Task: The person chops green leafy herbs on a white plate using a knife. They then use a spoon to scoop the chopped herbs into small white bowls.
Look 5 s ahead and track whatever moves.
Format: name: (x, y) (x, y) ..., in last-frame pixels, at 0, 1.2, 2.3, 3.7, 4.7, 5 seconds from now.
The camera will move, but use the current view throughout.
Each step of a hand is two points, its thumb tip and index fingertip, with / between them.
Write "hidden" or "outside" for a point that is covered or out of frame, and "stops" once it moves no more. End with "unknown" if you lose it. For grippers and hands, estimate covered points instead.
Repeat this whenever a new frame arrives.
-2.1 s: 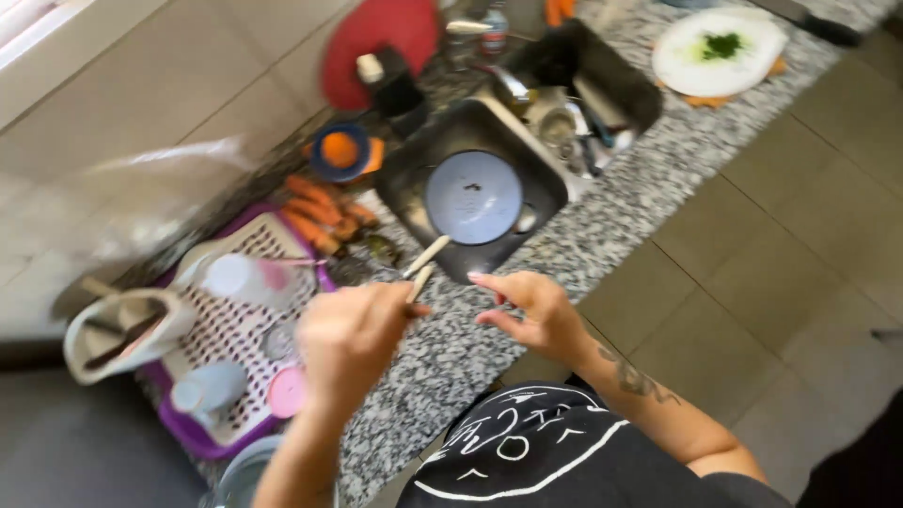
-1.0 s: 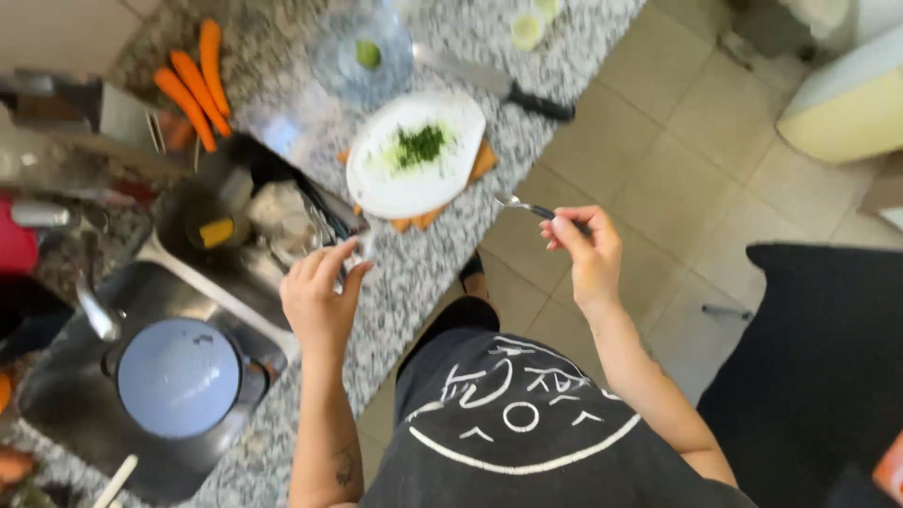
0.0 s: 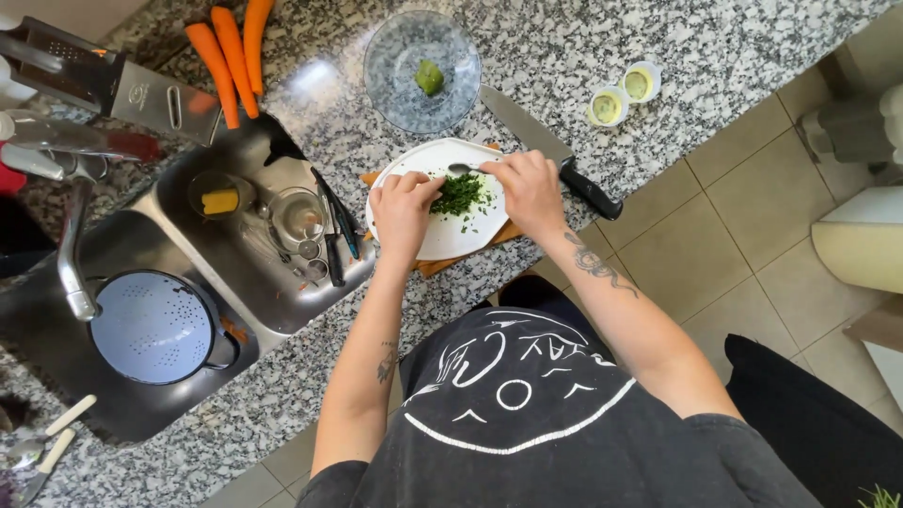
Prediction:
small metal spoon with black handle: (477, 171) (480, 193) (641, 104) (479, 221) (464, 223) (471, 214)
chopped green herbs: (457, 195) (448, 197) (462, 194) (451, 207) (435, 211) (440, 205)
left hand: (439, 192)/(439, 184) (433, 194)/(427, 183) (423, 210)/(410, 194) (454, 219)/(434, 211) (434, 223)/(408, 205) (428, 209)/(408, 208)
right hand: (503, 173)/(486, 167) (490, 198)/(478, 189) (665, 125)/(650, 113) (490, 227)/(478, 215) (473, 225)/(461, 213) (482, 219)/(472, 206)

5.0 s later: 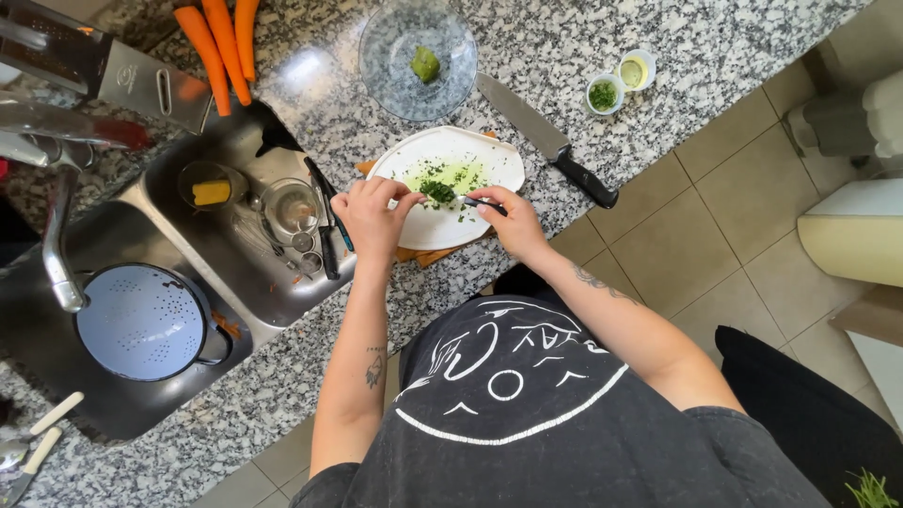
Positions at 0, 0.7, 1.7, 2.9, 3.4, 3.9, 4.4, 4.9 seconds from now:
small metal spoon with black handle: (468, 200) (672, 90) (478, 156) (502, 169) (455, 217) (470, 204) (669, 96) (672, 72)
chopped green herbs: (437, 190) (651, 62) (633, 70) stops
left hand: (425, 195)/(405, 194) (415, 191)/(408, 173) (410, 203)/(404, 197) (413, 215)/(402, 201) (425, 211)/(414, 207) (427, 194)/(427, 189) (418, 190)/(405, 209) (416, 195)/(404, 205)
right hand: (479, 205)/(469, 192) (672, 108)/(675, 87) (494, 162)/(480, 153) (515, 184)/(500, 172) (465, 226)/(452, 214) (483, 212)/(476, 195) (672, 111)/(676, 93) (688, 98)/(680, 79)

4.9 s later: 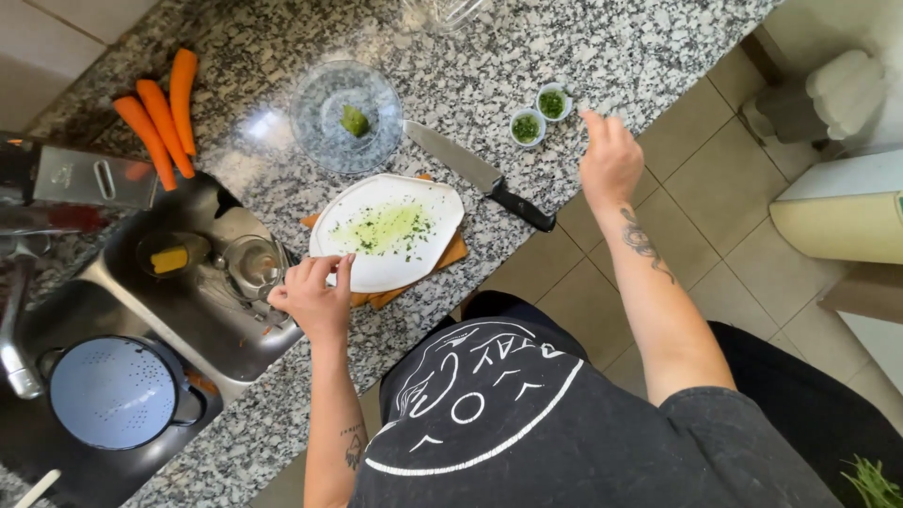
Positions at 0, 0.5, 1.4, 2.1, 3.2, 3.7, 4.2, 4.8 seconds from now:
small metal spoon with black handle: (576, 113) (444, 227) (414, 276) (426, 292) (400, 243) (385, 277) (421, 267) (392, 280)
left hand: (350, 251)/(340, 262) (328, 291)/(318, 291) (339, 293)/(333, 291) (329, 291)/(322, 292) (333, 283)/(323, 277) (363, 268)/(350, 267) (360, 275)/(348, 262) (351, 265)/(335, 267)
right hand: (595, 134)/(584, 119) (453, 243)/(445, 232) (424, 282)/(415, 269) (425, 305)/(428, 285) (413, 252)/(402, 243) (397, 285)/(386, 272) (426, 276)/(418, 262) (404, 288)/(399, 276)

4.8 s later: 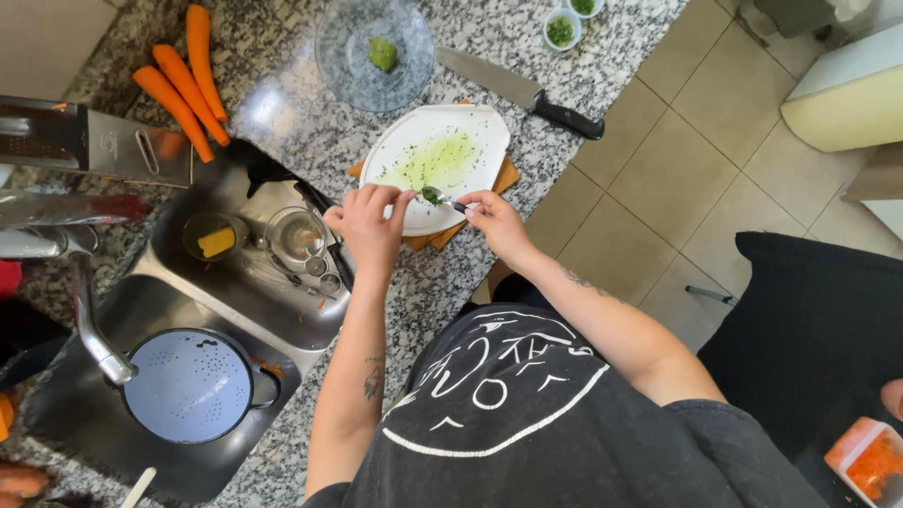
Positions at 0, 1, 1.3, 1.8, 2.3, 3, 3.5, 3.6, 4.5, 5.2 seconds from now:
small metal spoon with black handle: (454, 205) (604, 33) (606, 26) (607, 28) (601, 31) (600, 27) (632, 13) (605, 33) (448, 150) (448, 150)
left hand: (414, 191)/(399, 197) (608, 60)/(622, 35) (607, 45)/outside (603, 33)/(605, 5) (615, 38)/(617, 8) (624, 38)/(611, 6) (561, 37)/outside (521, 77)/(507, 37) (312, 375)/(297, 339) (366, 275)/(379, 239)
right hand: (469, 211)/(461, 199) (635, 16)/(630, 3) (646, 2)/outside outside (659, 4)/(640, 4) outside outside (612, 30)/(592, 36) (345, 305)/(300, 268) (507, 231)/(496, 217)

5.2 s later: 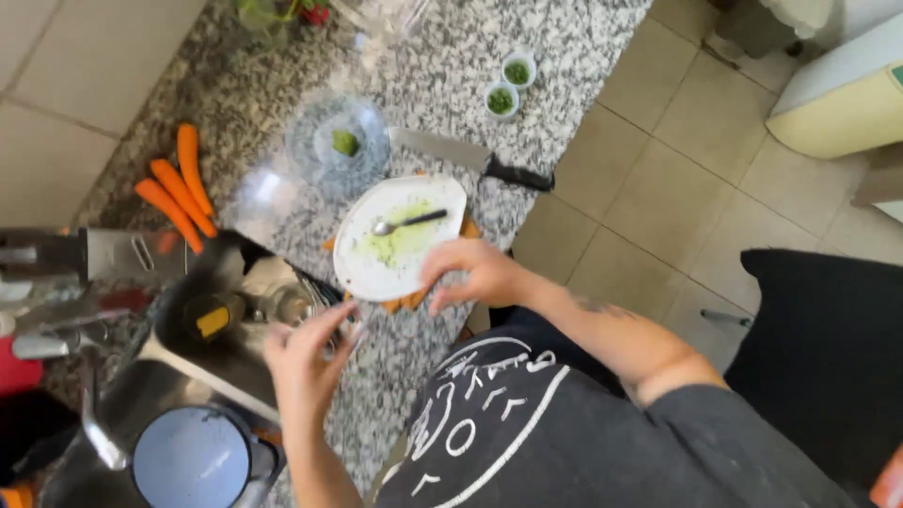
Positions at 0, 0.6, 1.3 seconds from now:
small white bowl: (501, 102) (508, 108) (482, 128)
left hand: (321, 354)/(333, 320) (531, 108)/(487, 62) (501, 120)/(451, 81)
right hand: (435, 307)/(428, 294) (552, 90)/(535, 47) (526, 84)/(494, 53)

